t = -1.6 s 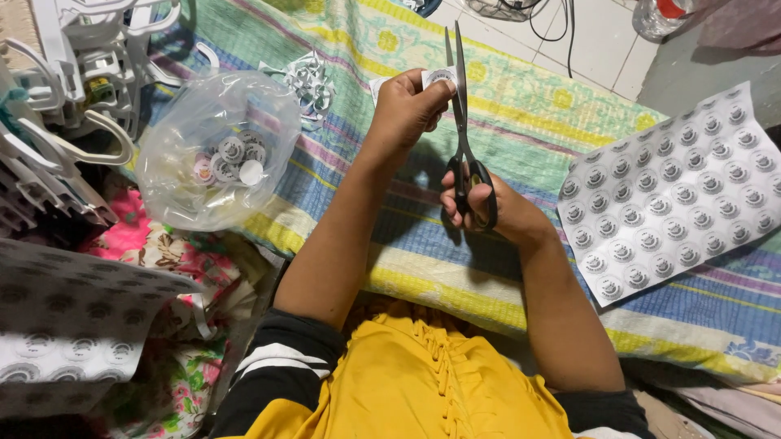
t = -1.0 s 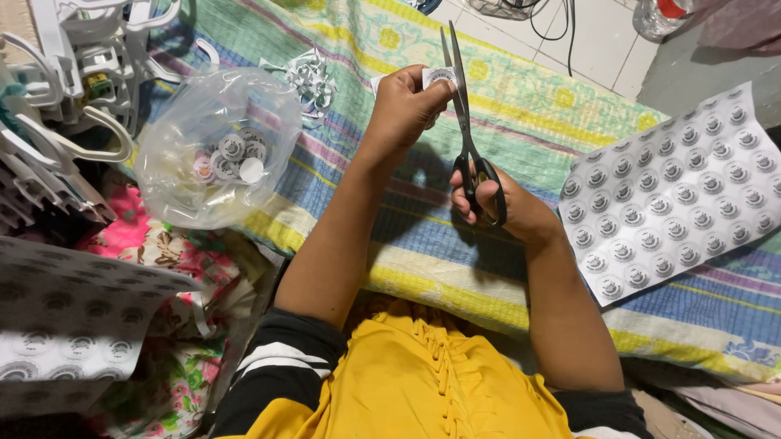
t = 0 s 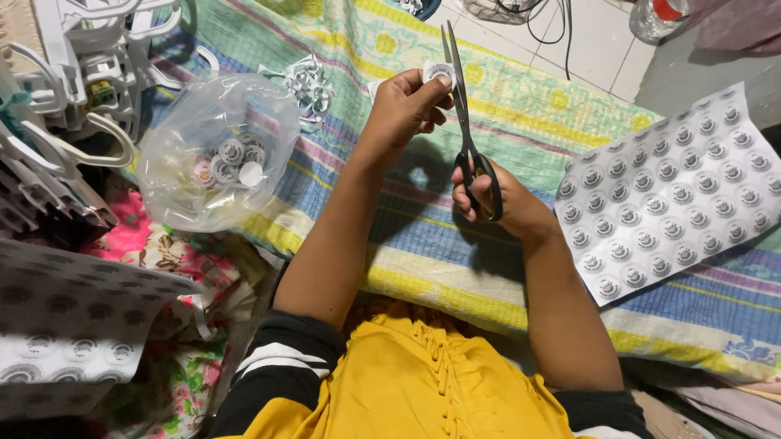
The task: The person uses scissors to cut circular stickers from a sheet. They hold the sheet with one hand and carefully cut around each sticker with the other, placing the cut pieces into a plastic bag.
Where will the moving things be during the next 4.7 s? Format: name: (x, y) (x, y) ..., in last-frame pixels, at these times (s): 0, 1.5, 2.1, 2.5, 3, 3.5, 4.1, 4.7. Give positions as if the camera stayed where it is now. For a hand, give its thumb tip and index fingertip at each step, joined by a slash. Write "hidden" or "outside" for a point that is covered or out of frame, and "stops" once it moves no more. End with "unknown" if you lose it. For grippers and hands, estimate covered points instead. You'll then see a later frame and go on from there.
right hand: (477, 176)/(456, 181) (490, 183)/(455, 186) (488, 181)/(459, 185) (475, 183)/(453, 182) (489, 185)/(454, 185) (487, 183)/(454, 186) (491, 184)/(459, 187) (467, 184)/(455, 183)

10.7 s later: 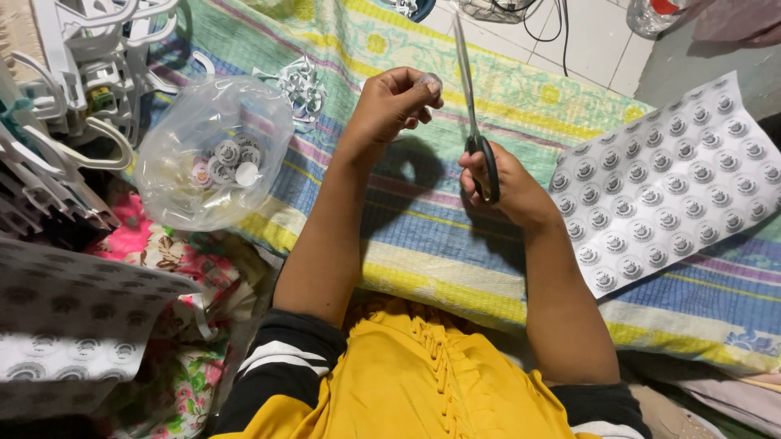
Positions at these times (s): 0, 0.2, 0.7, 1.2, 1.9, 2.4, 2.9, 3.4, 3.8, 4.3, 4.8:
black-handled scissors: (473, 129) (475, 122) (454, 119) (469, 117) (474, 110) (477, 115) (485, 113) (467, 124) stops
small white sticker with round logo: hidden hidden hidden (384, 135) (390, 110) (397, 88) (450, 55) (443, 53) (442, 61) stops
left hand: (439, 88)/(433, 94) (423, 71)/(427, 75) (409, 68)/(415, 49) (238, 168)/(234, 168) (392, 126)/(383, 113) (394, 88)/(380, 87) (449, 48)/(446, 56) (452, 52)/(447, 44) (453, 59)/(448, 59) stops
right hand: (474, 150)/(464, 164) (466, 152)/(458, 158) (443, 143)/(446, 156) (456, 140)/(460, 154) (462, 127)/(462, 148) (465, 130)/(462, 146) (489, 153)/(453, 147) (487, 174)/(439, 163) (478, 172)/(438, 164) stops

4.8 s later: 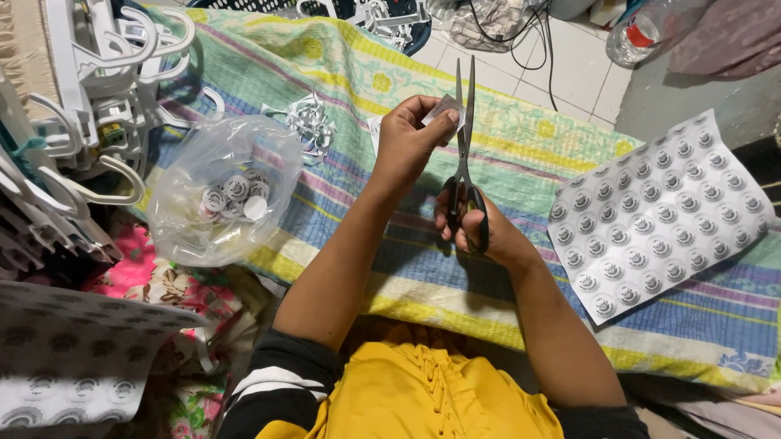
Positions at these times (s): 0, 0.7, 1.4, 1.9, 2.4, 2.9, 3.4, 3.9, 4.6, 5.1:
small white sticker with round logo: (445, 115) (442, 114) (438, 113) (431, 112) (434, 115) (435, 114) (430, 112) (429, 112) (426, 108) (432, 115)
left hand: (456, 115)/(451, 109) (452, 112)/(449, 108) (444, 111)/(444, 115) (438, 109)/(436, 116) (442, 111)/(441, 118) (442, 112)/(441, 119) (439, 114)/(437, 118) (437, 118)/(435, 119) (439, 109)/(431, 117) (447, 125)/(439, 126)

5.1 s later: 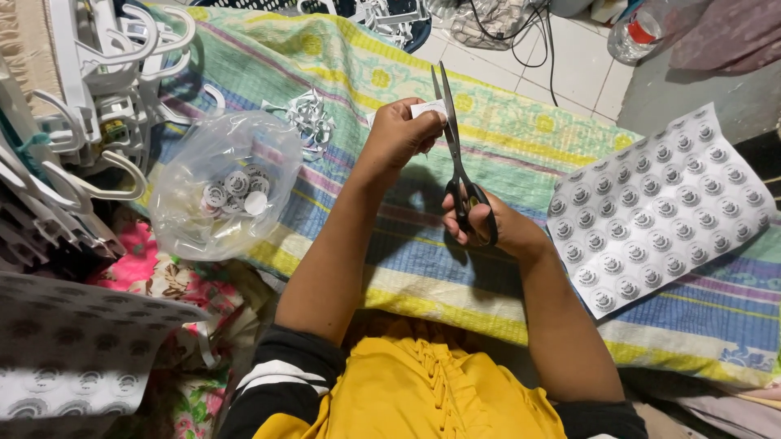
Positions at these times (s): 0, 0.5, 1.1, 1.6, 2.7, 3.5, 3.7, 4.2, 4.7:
left hand: (443, 120)/(435, 122) (441, 122)/(434, 123) (441, 122)/(431, 121) (438, 104)/(432, 110) (439, 115)/(432, 117) stops
right hand: (482, 210)/(446, 208) (482, 206)/(451, 209) (482, 204)/(454, 208) (459, 208)/(438, 205) (472, 203)/(447, 206) stops

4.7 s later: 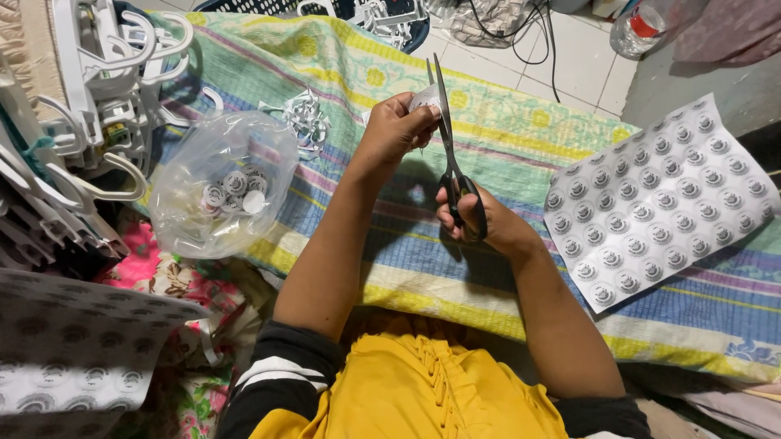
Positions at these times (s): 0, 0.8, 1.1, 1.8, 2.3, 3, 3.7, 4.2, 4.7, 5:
left hand: (438, 111)/(430, 115) (434, 117)/(423, 118) (434, 115)/(424, 117) (436, 109)/(430, 113) (436, 108)/(428, 112) (436, 107)/(429, 112) (429, 102)/(422, 112) stops

